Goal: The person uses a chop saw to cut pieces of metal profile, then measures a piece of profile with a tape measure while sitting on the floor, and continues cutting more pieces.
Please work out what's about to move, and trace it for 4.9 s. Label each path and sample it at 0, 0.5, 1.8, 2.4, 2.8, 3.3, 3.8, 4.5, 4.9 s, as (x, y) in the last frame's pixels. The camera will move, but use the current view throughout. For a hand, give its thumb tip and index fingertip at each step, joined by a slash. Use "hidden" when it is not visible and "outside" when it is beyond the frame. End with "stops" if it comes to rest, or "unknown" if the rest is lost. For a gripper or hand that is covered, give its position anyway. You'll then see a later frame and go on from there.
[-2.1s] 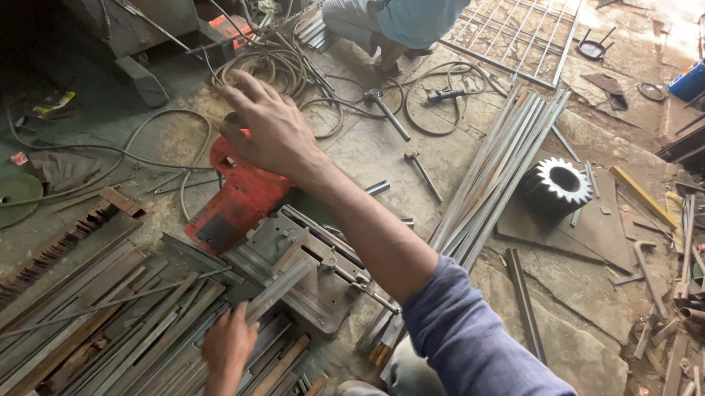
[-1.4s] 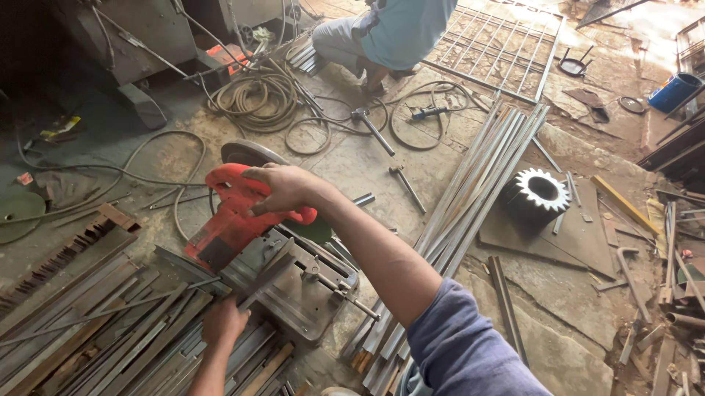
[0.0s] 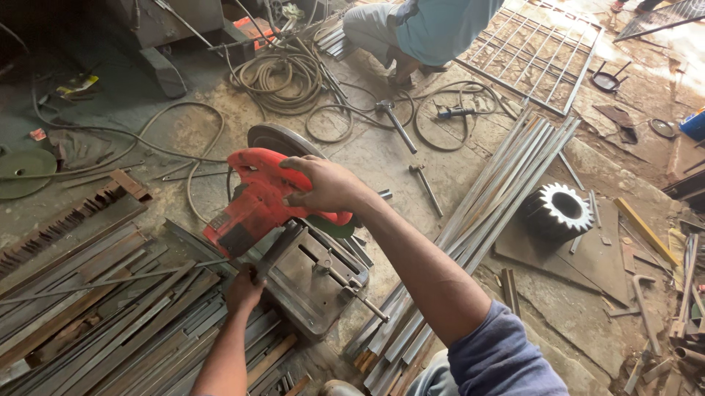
red chop saw: (268, 204) (273, 200) (266, 215) (302, 202) (308, 211) (281, 237) (261, 248) (231, 224) (239, 184)
left hand: (264, 280)/(254, 269) (265, 279)/(253, 267) (274, 278)/(264, 263) (268, 270)/(257, 261) (259, 272)/(249, 256) (268, 280)/(260, 256) (281, 312)/(272, 288) (276, 296)/(272, 276) (272, 286)/(269, 275)
right hand: (288, 204)/(283, 161) (289, 202)/(284, 159) (256, 163)/(272, 155) (269, 185)/(273, 152) (279, 207)/(285, 173) (285, 218)/(293, 197) (306, 213)/(317, 190) (292, 219)/(306, 188) (296, 210)/(307, 188)

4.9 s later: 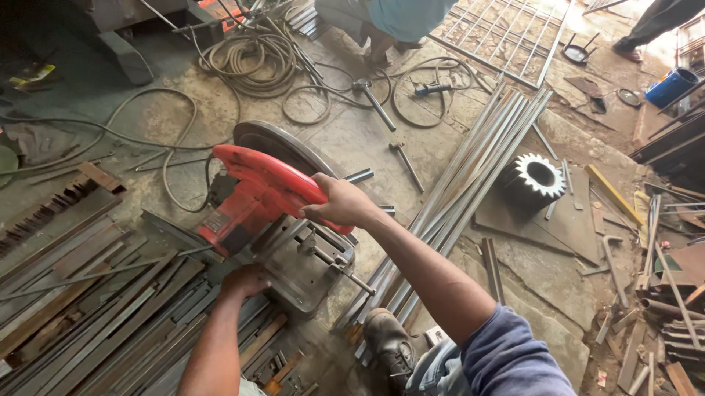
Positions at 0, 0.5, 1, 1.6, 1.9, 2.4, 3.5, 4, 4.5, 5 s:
red chop saw: (262, 199) (269, 215) (307, 257) (307, 257) (307, 257) (307, 257) (307, 257) (307, 257) (307, 257) (282, 224)
short rusty metal profile: (278, 242) (280, 258) stops
left hand: (274, 282)/(269, 271) (285, 289)/(278, 274) outside outside outside outside (61, 237)/outside (141, 268)/(71, 234) (147, 251)/(127, 267) (249, 270)/(238, 271)
right hand: (304, 211)/(312, 186) (292, 203)/(304, 187) (342, 157)/(377, 150) (442, 137)/(451, 138) (421, 165)/(429, 159) (454, 153)/(458, 154) outside outside outside (256, 162)/(262, 106)

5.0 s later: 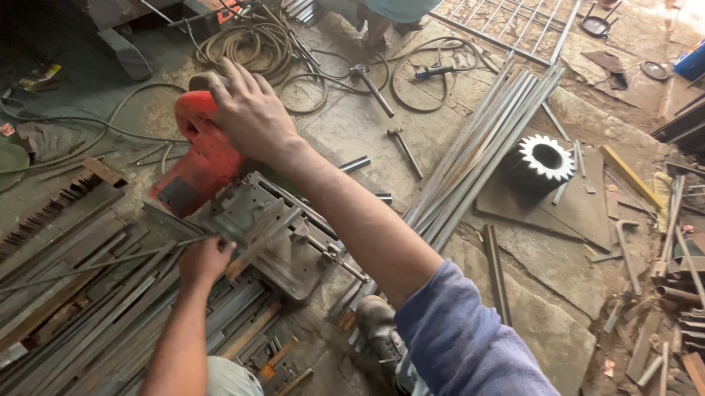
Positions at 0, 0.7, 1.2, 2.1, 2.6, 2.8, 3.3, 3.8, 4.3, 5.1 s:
red chop saw: (216, 163) (217, 152) (214, 149) (231, 156) (233, 159) (233, 159) (235, 157) (236, 155) (220, 144) (204, 155)
short rusty metal profile: (262, 242) (268, 231) (265, 228) (259, 227) (260, 228) (259, 228) (261, 228) (263, 223) (271, 214) (263, 213)
left hand: (233, 242)/(224, 245) (244, 256)/(223, 237) (247, 253)/(236, 240) (240, 248)/(228, 249) (241, 260)/(240, 250) (242, 260)/(240, 249) (246, 264)/(235, 253) (245, 252)/(235, 243) (244, 254)/(245, 247) (247, 250)/(242, 253)
right hand: (204, 117)/(206, 64) (233, 155)/(238, 120) (241, 169)/(237, 118) (255, 174)/(262, 134) (257, 177)/(262, 138) (257, 177)/(262, 138) (259, 174)/(263, 135) (261, 172)/(265, 132) (255, 145)/(258, 112) (236, 134)/(235, 117)

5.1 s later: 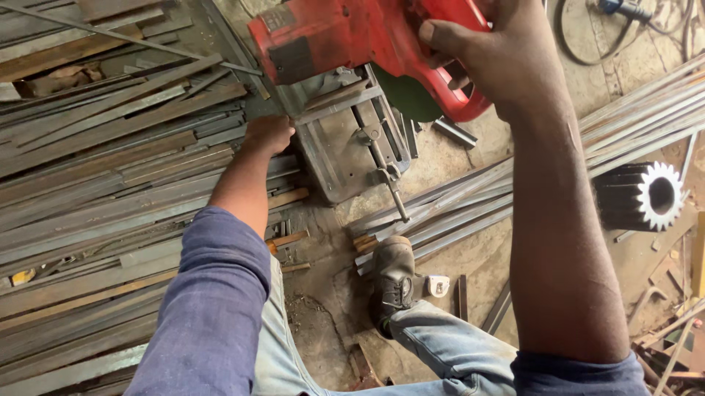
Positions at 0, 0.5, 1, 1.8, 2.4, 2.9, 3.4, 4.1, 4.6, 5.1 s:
red chop saw: (369, 38) (360, 50) (363, 60) (366, 62) (366, 58) (373, 47) (381, 53) (385, 55) (384, 61) (384, 64)
short rusty metal profile: (335, 108) (331, 107) (302, 120) (302, 122) (305, 121) (302, 119) (300, 120) (290, 115) (292, 119) (293, 120)
right hand: (426, 27)/outside (424, 93)/(435, 35) (425, 125)/(431, 121) (427, 133)/(435, 130) (437, 96)/(458, 83) (434, 98)/(461, 84) (434, 101)/(457, 86) (426, 95)/(446, 82) (422, 98)/(440, 87) (422, 100)/(441, 87)

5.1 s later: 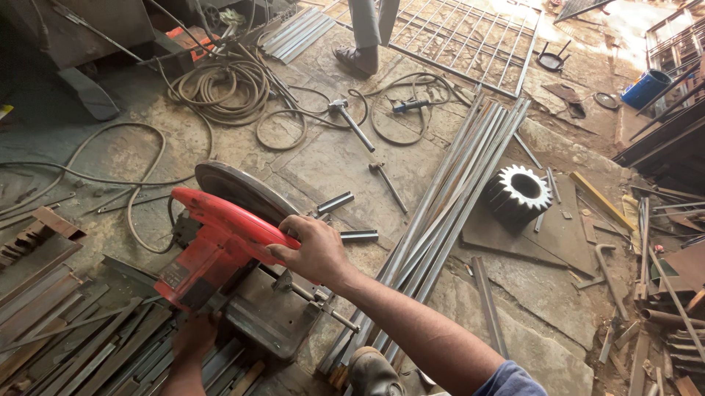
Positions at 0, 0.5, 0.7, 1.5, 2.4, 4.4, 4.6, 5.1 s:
red chop saw: (228, 245) (221, 247) (211, 243) (213, 249) (211, 249) hidden (201, 222) (197, 237)
short rusty metal profile: (217, 303) (220, 304) hidden hidden hidden (249, 261) (251, 258) (251, 251)
left hand: (220, 307)/(208, 316) (223, 309)/(214, 314) (228, 306)/(218, 310) (228, 303)/(219, 304) (218, 306)/(216, 307) (226, 302)/(212, 298) (237, 285)/(213, 281) (242, 274)/(216, 264)
right hand: (270, 250)/(283, 231) (270, 250)/(283, 231) (263, 240)/(274, 220) (277, 269)/(265, 237) (284, 270)/(265, 223) unknown

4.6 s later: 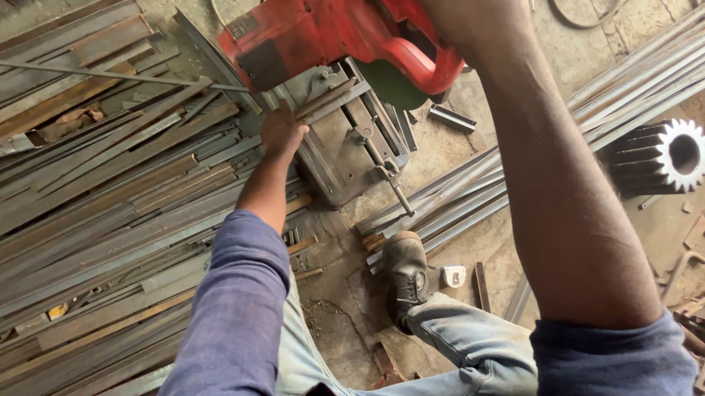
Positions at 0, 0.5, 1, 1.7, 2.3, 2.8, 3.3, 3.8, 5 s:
red chop saw: (325, 33) (330, 49) (332, 45) (338, 60) (330, 62) (330, 66) (331, 66) (334, 66) (326, 53)
short rusty metal profile: (331, 106) (336, 99) (340, 95) hidden hidden hidden hidden hidden hidden
left hand: (307, 127)/(285, 111) (317, 118)/(296, 95) (312, 111)/(316, 102) (332, 93)/(318, 76) (321, 92)/(323, 78) (322, 96)/(316, 82) (321, 97)/(317, 86) (321, 96)/(318, 88) (324, 99)/(323, 86)
right hand: outside/(435, 4) (398, 47)/(406, 6) (401, 52)/(408, 20) (403, 107)/(407, 67) (404, 113)/(415, 56) (404, 116)/(413, 60) (407, 126)/(413, 70) (410, 130)/(416, 75) (401, 95)/(411, 28)

